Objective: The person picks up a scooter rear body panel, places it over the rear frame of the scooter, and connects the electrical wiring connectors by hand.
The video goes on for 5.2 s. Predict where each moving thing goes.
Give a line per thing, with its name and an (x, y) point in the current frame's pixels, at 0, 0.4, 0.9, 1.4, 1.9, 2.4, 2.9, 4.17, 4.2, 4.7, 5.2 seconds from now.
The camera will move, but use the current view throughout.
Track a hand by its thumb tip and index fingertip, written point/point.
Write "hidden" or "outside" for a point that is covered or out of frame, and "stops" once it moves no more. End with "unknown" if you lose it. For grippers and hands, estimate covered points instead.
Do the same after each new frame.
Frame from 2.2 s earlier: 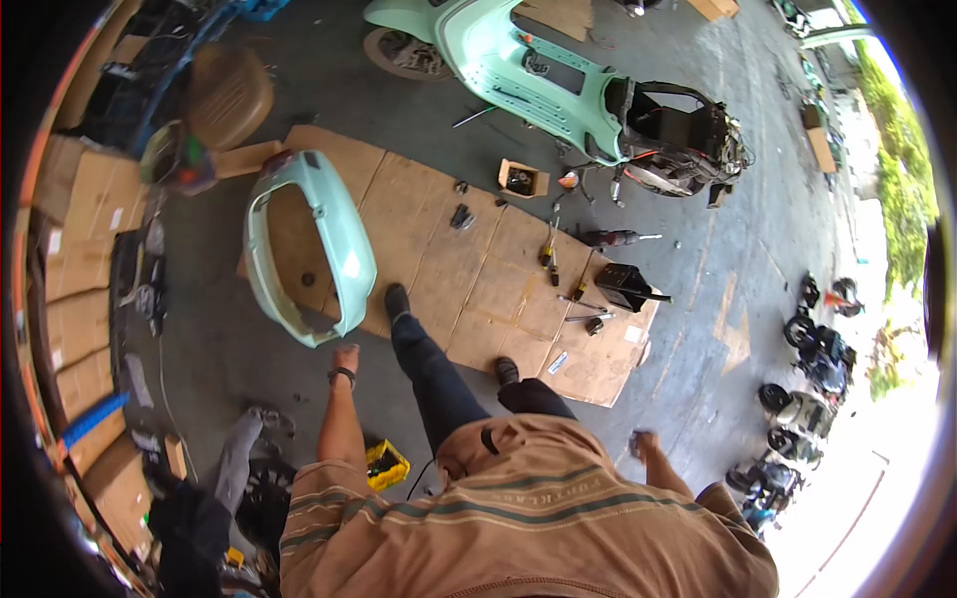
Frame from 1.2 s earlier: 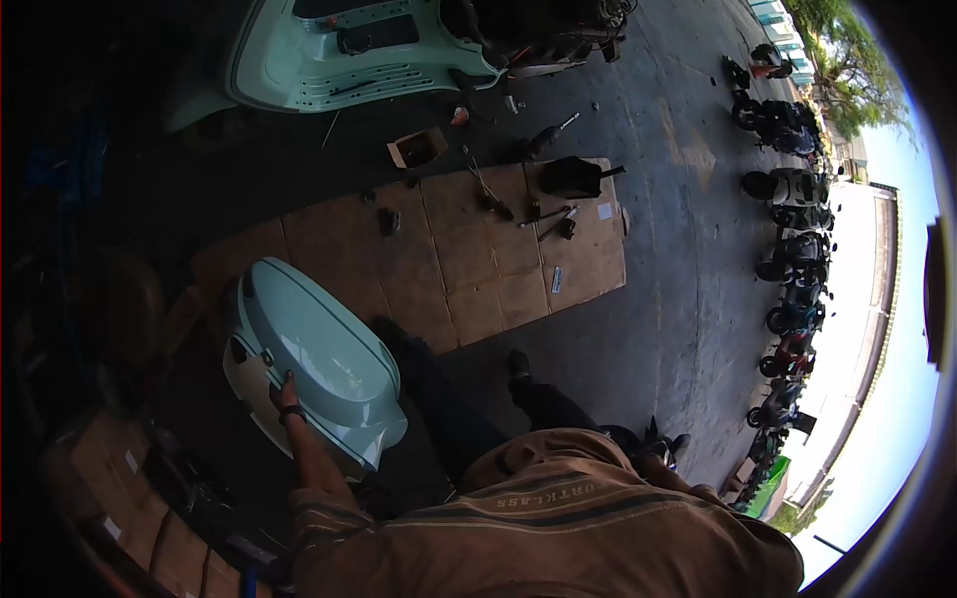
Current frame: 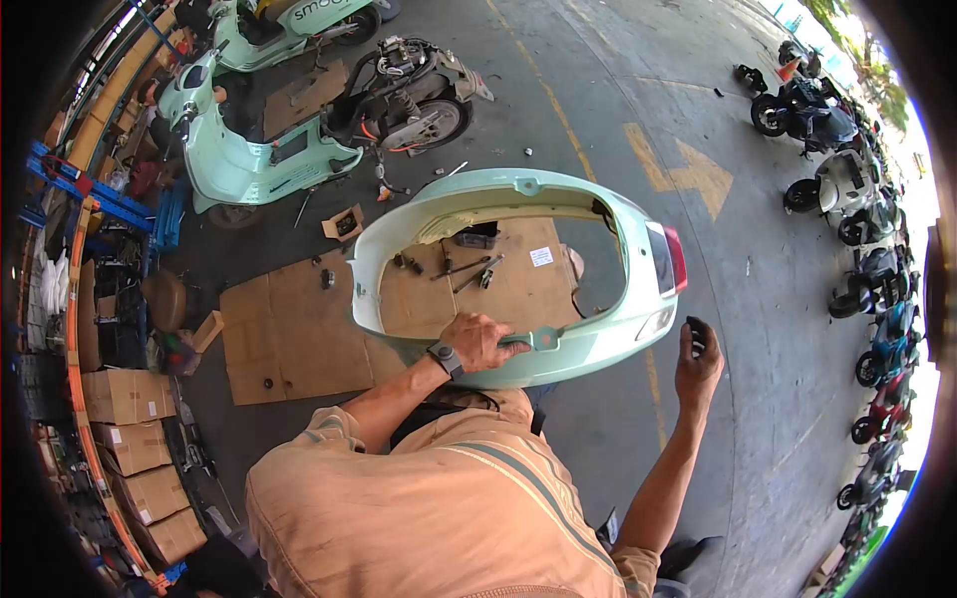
mint green scooter rear body panel: (516, 277) (700, 219) (734, 149) (699, 75) (642, 11) outside outside outside outside outside outside
left hand: (525, 349)/(506, 336) (683, 302)/(666, 291) (740, 193)/(724, 189) (643, 35)/(637, 39) (640, 56)/(630, 59) (591, 156)/(589, 166) (607, 117)/(605, 123) outside outside outside (427, 39)/(424, 47)
right hand: (684, 330)/(686, 325) (703, 339)/(712, 333) (756, 233)/(762, 230) (727, 131)/(733, 129) (677, 35)/(682, 39) outside outside outside outside outside outside

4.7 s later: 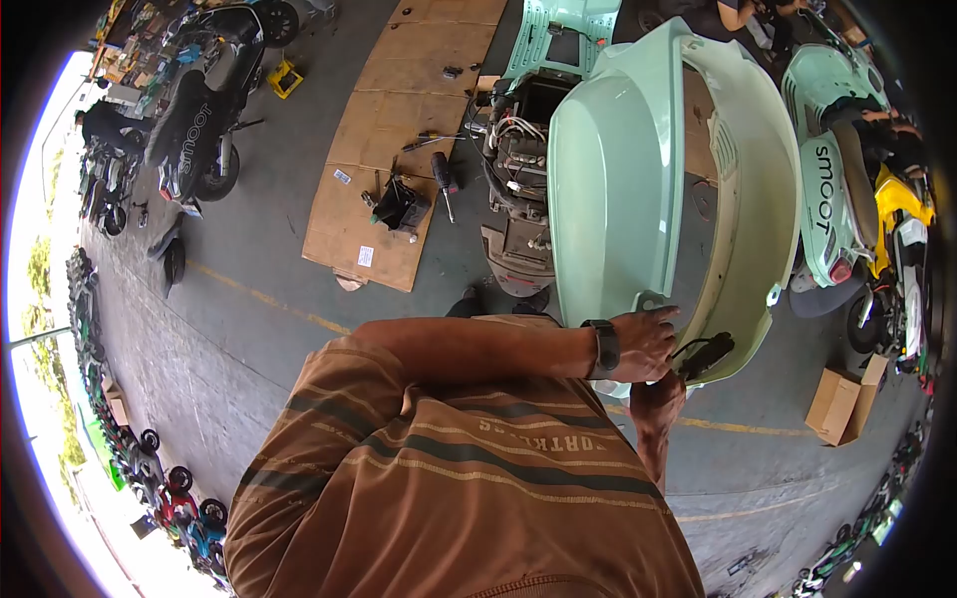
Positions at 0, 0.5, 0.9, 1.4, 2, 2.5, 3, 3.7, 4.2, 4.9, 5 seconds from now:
mint green scooter rear body panel: (673, 209) (697, 272) (686, 316) (658, 349) (648, 333) (651, 308) (653, 285) (654, 263) stops
thin black cable: hidden hidden hidden (484, 112) (478, 106) (489, 96) (467, 101) stops
left hand: (645, 365)/(648, 357) (449, 168)/(450, 163) (449, 118)/(455, 128) (489, 103)/(490, 112) (490, 105)/(484, 104) (500, 111)/(499, 107) (492, 132)/(486, 133) (493, 134)/(492, 131) (492, 137)/(494, 132) (493, 148)/(497, 141) (491, 150)/(494, 146)
right hand: (641, 367)/(650, 365) (657, 370)/(667, 372) (639, 381)/(649, 393) (579, 397)/(585, 420) (571, 384)/(578, 410) (567, 378)/(576, 394) (577, 365)/(588, 381) (592, 348)/(605, 364) (600, 348)/(617, 358) (596, 359)/(609, 368) (598, 359)/(611, 370)

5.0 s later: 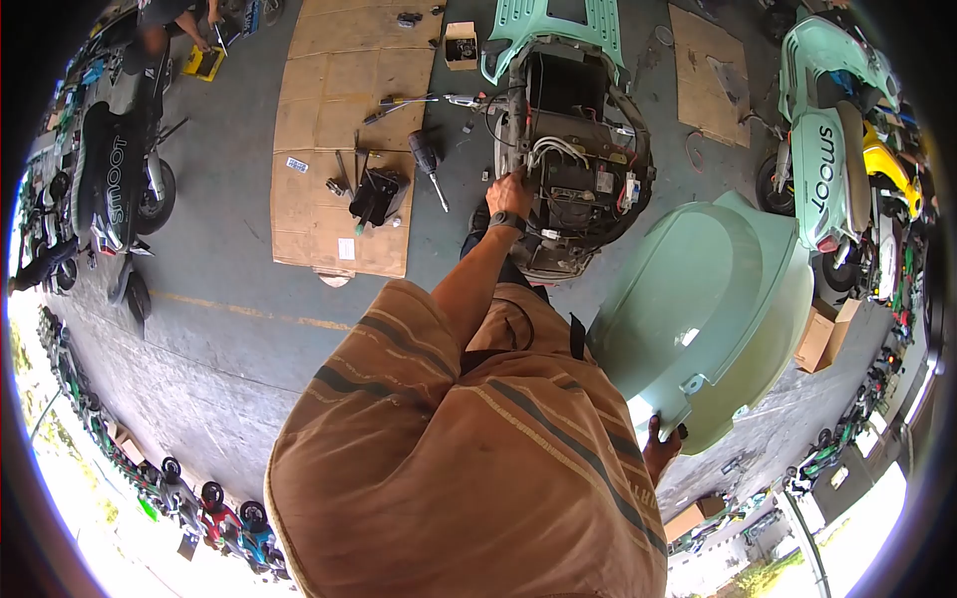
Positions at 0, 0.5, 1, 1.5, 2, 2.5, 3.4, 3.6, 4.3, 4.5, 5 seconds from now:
mint green scooter rear body panel: (704, 323) (705, 330) (686, 350) (678, 365) (681, 358) (686, 331) (686, 348) (681, 356) (671, 373) (674, 367) (684, 348)
thin black cable: (490, 130) (512, 110) (537, 88) (537, 88) (537, 88) (537, 88) (500, 130) (497, 128) (494, 140) stops
left hand: (524, 180)/(524, 169) (517, 105)/(509, 96) (535, 88)/(532, 76) (524, 78)/(532, 62) (536, 86)/(535, 64) (498, 71)/(495, 62) (514, 99)/(504, 96) (521, 88)/(506, 87) (525, 95)/(518, 92) (528, 95)/(523, 91) (532, 87)/(528, 84)
right hand: (653, 419)/(659, 419) (650, 427)/(656, 428) (621, 449)/(626, 454) (613, 463)/(615, 471) (619, 463)/(625, 473) (626, 438)/(634, 445) (624, 443)/(633, 448) (617, 447)/(626, 453) (606, 455)/(613, 462) (609, 451)/(617, 458) (613, 443)/(621, 453)

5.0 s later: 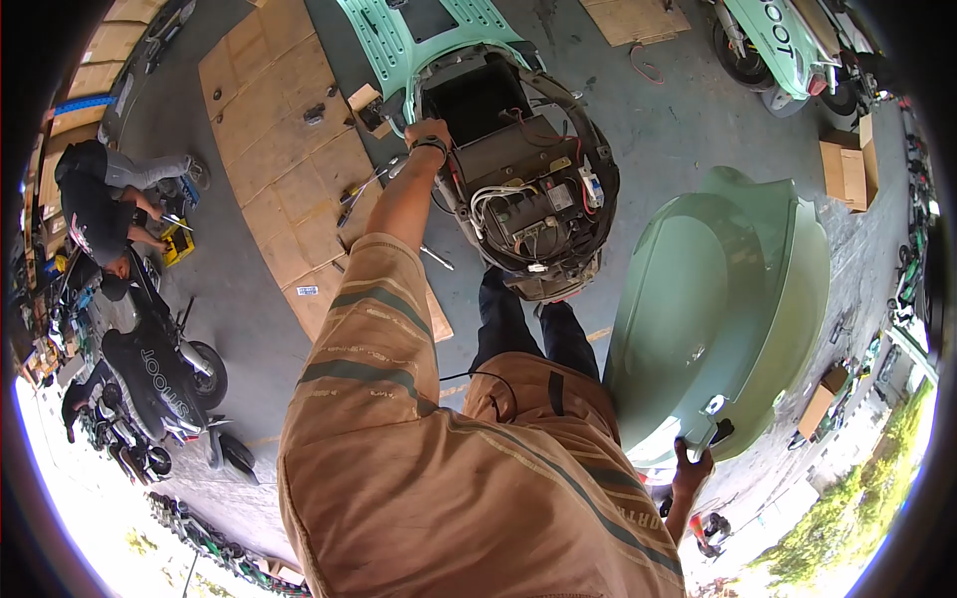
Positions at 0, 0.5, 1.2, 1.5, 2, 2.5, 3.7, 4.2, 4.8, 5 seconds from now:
mint green scooter rear body panel: (719, 314) (714, 298) (733, 320) (744, 335) (750, 399) (746, 417) (710, 468) (706, 446) (676, 467) (687, 417)
left hand: (440, 137)/(435, 134) (435, 132)/(430, 137) (403, 282)/(394, 282) (493, 326)/(470, 304) (726, 496)/(741, 490) (462, 409)/(450, 397) (658, 518)/(659, 511) (655, 523)/(657, 517) (650, 527)/(657, 519) (662, 490)/(670, 483)
right hand: (678, 442)/(692, 444) (683, 441)/(696, 438) (697, 431)/(721, 420) (719, 435)/(735, 426) (718, 467)/(729, 458) (700, 477)/(710, 477) (658, 522)/(665, 523) (694, 509)/(695, 504) (699, 506)/(706, 505) (719, 470)/(728, 465)

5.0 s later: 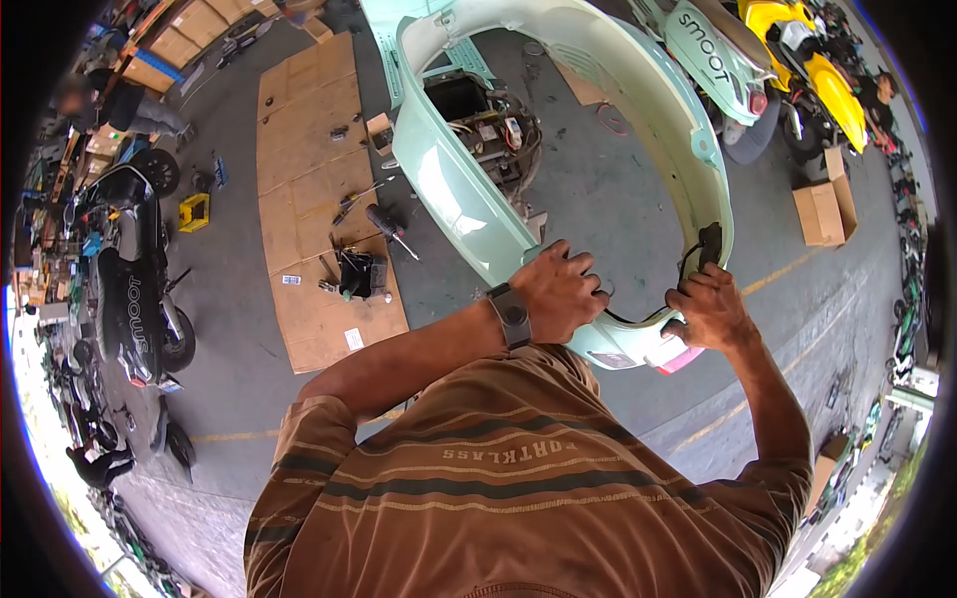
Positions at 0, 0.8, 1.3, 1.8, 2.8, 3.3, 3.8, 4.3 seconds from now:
mint green scooter rear body panel: (565, 176) (466, 49) (456, 88) (464, 109) (479, 127) (478, 134) (475, 128) (470, 115)
left hand: (581, 317)/(589, 303) (448, 105)/(441, 76) (417, 139)/(413, 114) (422, 164)/(417, 138) (441, 191)/(436, 165) (447, 214)/(442, 190) (436, 187)/(433, 166) (433, 163)/(430, 139)
right hand: (674, 334)/(678, 309) (533, 120)/(521, 90) (484, 157)/(486, 131) (481, 186)/(484, 158) (495, 213)/(499, 187) (496, 234)/(501, 215) (486, 208)/(491, 190) (485, 178)/(491, 161)

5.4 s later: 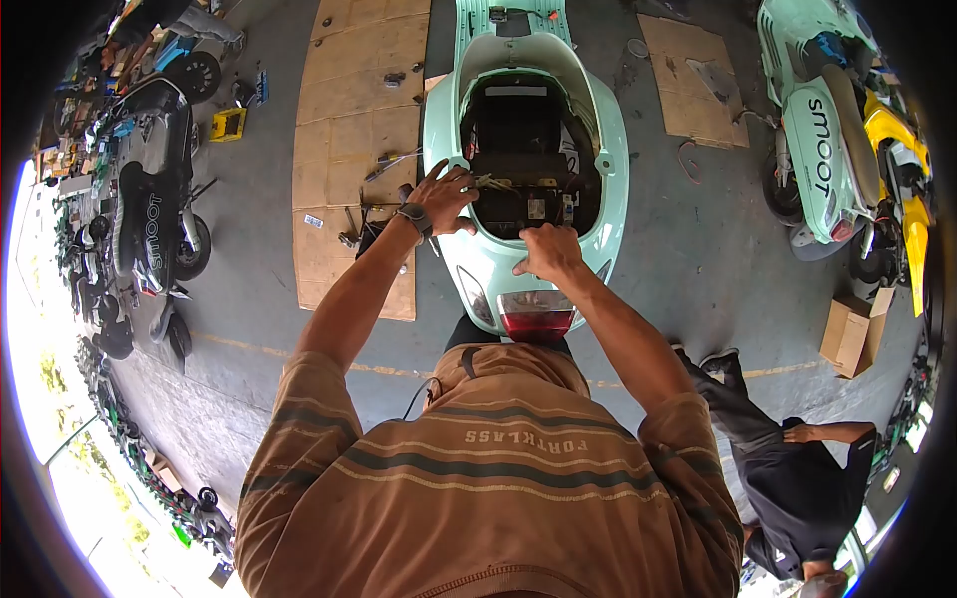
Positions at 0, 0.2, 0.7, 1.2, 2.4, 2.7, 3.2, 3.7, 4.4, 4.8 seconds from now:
mint green scooter rear body panel: (525, 179) (527, 182) (528, 190) (530, 208) (523, 240) (517, 231) (522, 234) (525, 242) (533, 249) (542, 250)
wiring lead with white connectors: hidden hidden hidden hidden (490, 272) (490, 272) (490, 272) (509, 278) (538, 289) (542, 298)
left hand: (470, 233)/(473, 199) (468, 234)/(473, 199) (462, 242)/(470, 212) (464, 255)/(472, 228) (497, 340)/(501, 336) (493, 330)/(496, 327) (498, 332)/(501, 330) (501, 337)/(506, 333) (503, 336)/(512, 330) (504, 349)/(502, 344)
right hand: (516, 274)/(528, 246) (515, 277)/(527, 249) (510, 287)/(524, 266) (515, 290)/(526, 277) (514, 310)/(522, 311) (490, 318)/(487, 318) (496, 323)/(493, 325) (475, 305)/(467, 287) (533, 316)/(530, 301) (532, 334)/(534, 332)

